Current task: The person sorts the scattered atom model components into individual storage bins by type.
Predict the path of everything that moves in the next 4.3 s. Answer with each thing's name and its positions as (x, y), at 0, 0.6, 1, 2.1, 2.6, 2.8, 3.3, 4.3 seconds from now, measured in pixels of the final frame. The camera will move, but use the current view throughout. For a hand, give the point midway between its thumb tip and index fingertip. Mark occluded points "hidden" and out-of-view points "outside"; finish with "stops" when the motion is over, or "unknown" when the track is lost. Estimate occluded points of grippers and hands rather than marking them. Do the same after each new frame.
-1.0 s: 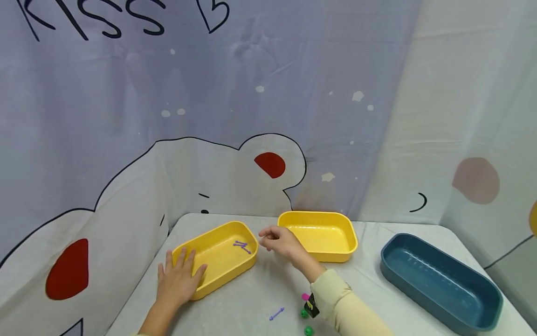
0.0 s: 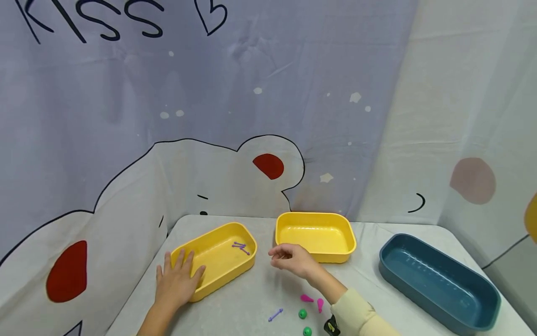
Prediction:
purple model bond stick: (275, 315) (275, 315) (275, 315) (275, 315) (275, 315) (276, 315) (275, 314) (275, 303)
right hand: (268, 257) (272, 274) (273, 287) (279, 302) (278, 307) (277, 307) (276, 308) (278, 299)

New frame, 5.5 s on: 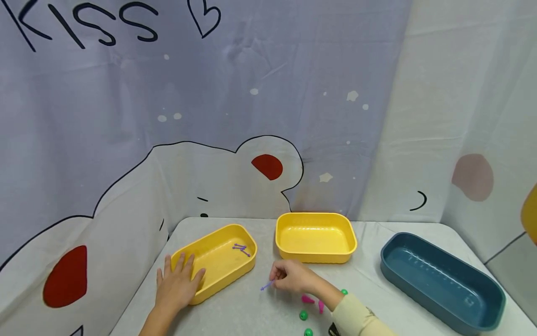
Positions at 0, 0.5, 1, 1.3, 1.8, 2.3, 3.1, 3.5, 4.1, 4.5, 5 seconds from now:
purple model bond stick: (267, 286) (260, 277) (253, 270) (249, 268) (246, 260) (241, 254) (231, 247) (229, 243) (226, 239) (233, 252) (233, 252)
right hand: (270, 281) (263, 274) (256, 268) (253, 264) (249, 258) (245, 252) (234, 246) (232, 242) (229, 238) (227, 237) (240, 232)

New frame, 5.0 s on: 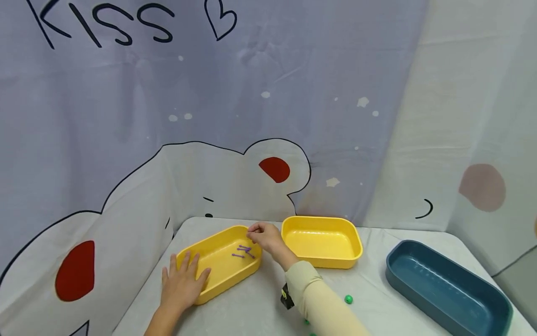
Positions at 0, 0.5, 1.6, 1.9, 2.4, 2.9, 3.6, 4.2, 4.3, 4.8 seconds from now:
right hand: (246, 233) (258, 231) (289, 240) (298, 247) (310, 258) (321, 268) (337, 284) (342, 292) (342, 295) (342, 300)

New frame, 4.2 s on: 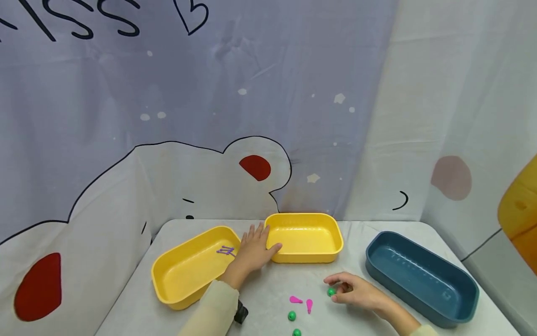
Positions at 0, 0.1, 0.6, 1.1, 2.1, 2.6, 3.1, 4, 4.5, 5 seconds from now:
green atom ball: (331, 292) (331, 292) (331, 292) (331, 292) (330, 280) (328, 268) (323, 257) (319, 240) (317, 232) (316, 224)
right hand: (324, 287) (324, 289) (325, 294) (325, 292) (325, 283) (322, 270) (318, 259) (313, 241) (311, 233) (310, 225)

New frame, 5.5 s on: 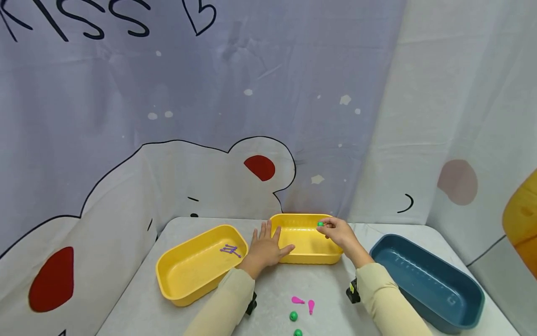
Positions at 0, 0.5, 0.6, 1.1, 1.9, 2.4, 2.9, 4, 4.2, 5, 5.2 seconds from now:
green atom ball: (321, 224) (319, 225) (299, 233) (299, 233) hidden hidden hidden hidden hidden hidden hidden
right hand: (315, 225) (316, 224) (317, 223) (316, 226) (314, 242) (308, 259) (302, 274) (292, 304) (291, 308) (288, 315) (288, 316)

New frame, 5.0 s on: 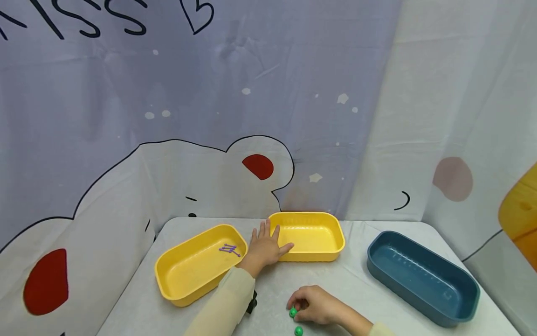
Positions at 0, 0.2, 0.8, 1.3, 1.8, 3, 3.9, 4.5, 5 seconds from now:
green atom ball: (293, 313) (293, 312) (293, 305) (296, 300) (299, 292) (309, 262) (315, 239) (317, 231) (317, 227)
right hand: (288, 313) (288, 313) (288, 306) (290, 300) (293, 292) (304, 260) (310, 238) (312, 231) (313, 227)

